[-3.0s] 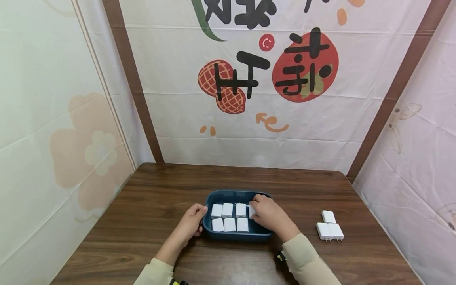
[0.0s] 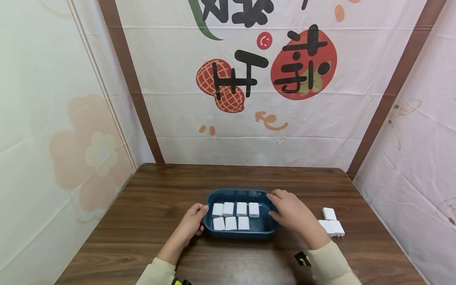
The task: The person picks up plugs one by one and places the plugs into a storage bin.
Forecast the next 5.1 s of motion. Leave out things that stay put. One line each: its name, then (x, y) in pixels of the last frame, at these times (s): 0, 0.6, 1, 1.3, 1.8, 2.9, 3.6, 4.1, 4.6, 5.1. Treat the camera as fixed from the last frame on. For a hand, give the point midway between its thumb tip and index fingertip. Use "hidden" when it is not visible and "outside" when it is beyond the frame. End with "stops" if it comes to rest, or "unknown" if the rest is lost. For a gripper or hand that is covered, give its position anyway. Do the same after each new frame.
white plug: (325, 226) hidden hidden hidden hidden (322, 228) (322, 228) (321, 227) (317, 224) (311, 223)
right hand: (259, 204) (282, 212) (294, 220) (299, 223) (305, 225) (313, 225) (312, 227) (311, 225) (305, 223) (300, 222)

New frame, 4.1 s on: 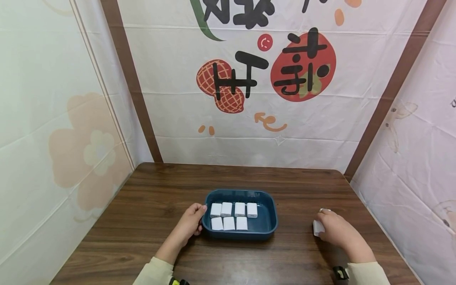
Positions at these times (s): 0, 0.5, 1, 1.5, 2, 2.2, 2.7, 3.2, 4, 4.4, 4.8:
white plug: (318, 228) (314, 225) (308, 223) (304, 220) (299, 215) (296, 213) (291, 211) (285, 211) (275, 212) (270, 212) (267, 213)
right hand: (309, 226) (303, 224) (298, 222) (293, 219) (287, 214) (285, 213) (279, 211) (274, 211) (264, 212) (259, 212) (256, 212)

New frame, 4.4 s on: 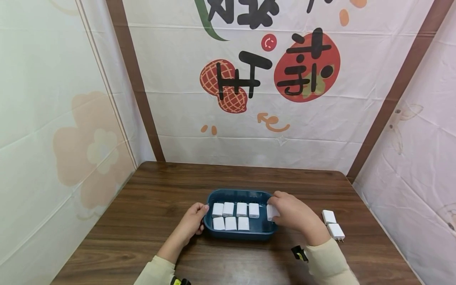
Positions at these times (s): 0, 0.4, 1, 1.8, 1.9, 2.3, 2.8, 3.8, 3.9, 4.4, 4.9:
white plug: (272, 212) (269, 213) (264, 216) (259, 219) (258, 220) (257, 221) stops
right hand: (261, 212) (258, 212) (253, 215) (249, 218) (248, 219) stops

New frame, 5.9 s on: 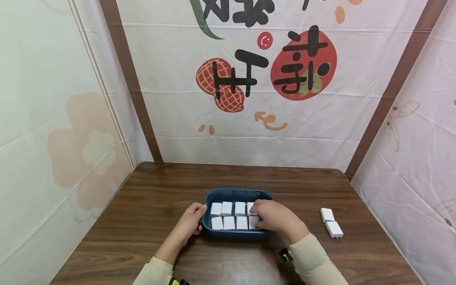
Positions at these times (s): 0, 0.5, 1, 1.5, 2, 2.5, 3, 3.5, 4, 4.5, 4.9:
right hand: (244, 219) (250, 213) (265, 208) (279, 208) (288, 208) (295, 209) (300, 211) (308, 213) (311, 214) (314, 214) (314, 215)

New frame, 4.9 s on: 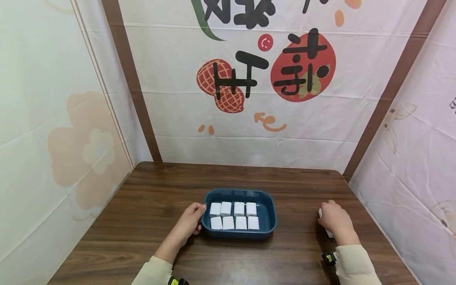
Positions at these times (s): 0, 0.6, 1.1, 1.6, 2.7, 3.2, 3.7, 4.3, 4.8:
white plug: (321, 214) (321, 213) (321, 213) (320, 213) (311, 207) (305, 206) (297, 203) (287, 199) (280, 200)
right hand: (312, 215) (314, 215) (315, 217) (311, 214) (301, 207) (295, 205) (286, 202) (276, 199) (267, 199)

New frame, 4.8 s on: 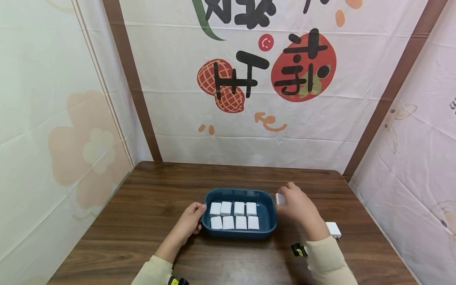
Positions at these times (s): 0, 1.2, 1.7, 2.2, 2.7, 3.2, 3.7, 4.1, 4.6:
white plug: (281, 199) (263, 204) (261, 205) (259, 205) (259, 207) (257, 208) stops
right hand: (268, 199) (252, 204) (251, 205) (251, 208) (250, 209) (248, 208) stops

